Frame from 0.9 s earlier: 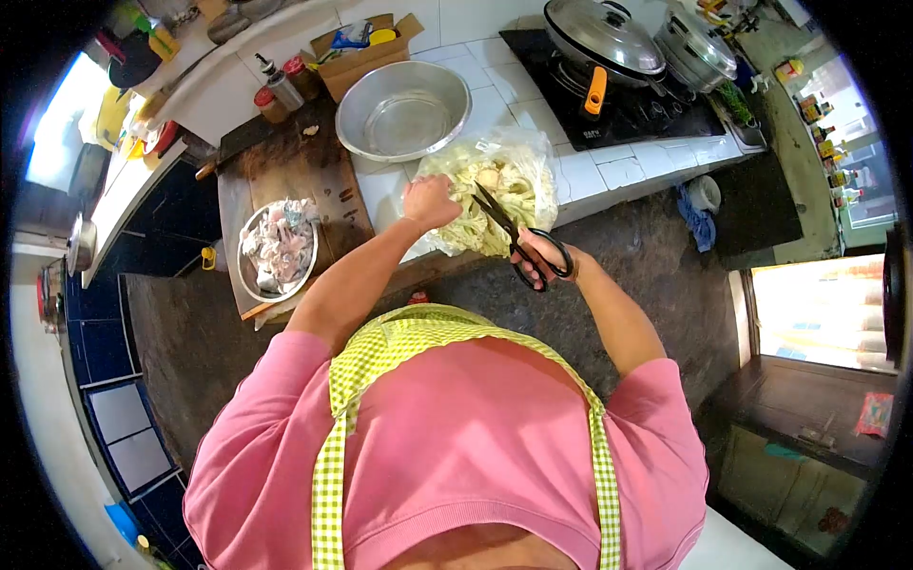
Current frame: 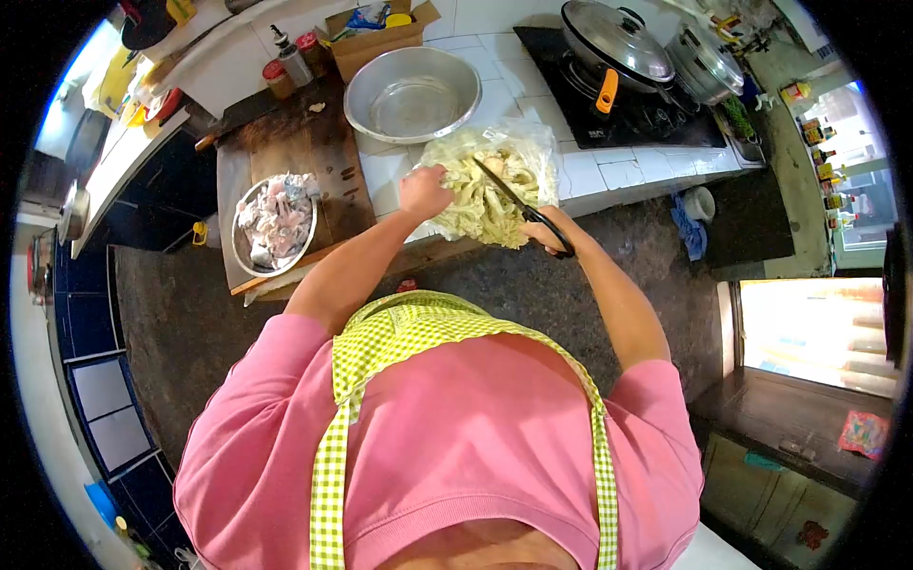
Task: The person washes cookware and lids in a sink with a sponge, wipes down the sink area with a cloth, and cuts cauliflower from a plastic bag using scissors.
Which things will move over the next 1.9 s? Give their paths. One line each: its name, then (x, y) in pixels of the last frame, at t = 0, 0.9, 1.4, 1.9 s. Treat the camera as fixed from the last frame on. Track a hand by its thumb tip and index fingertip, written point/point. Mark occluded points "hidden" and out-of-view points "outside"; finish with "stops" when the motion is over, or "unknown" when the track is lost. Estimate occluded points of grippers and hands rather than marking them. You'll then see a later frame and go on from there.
black scissors: (528, 212) (409, 163) (317, 211) (325, 202)
bunch of cauliflower florets: (454, 192) (245, 191) (186, 224) (214, 192)
left hand: (444, 193)/(442, 178) (219, 198)/(238, 170) (169, 232)/(181, 210) (205, 201)/(214, 184)
right hand: (524, 227)/(538, 238) (382, 186)/(394, 181) (305, 226)/(320, 220) (320, 225)/(327, 216)

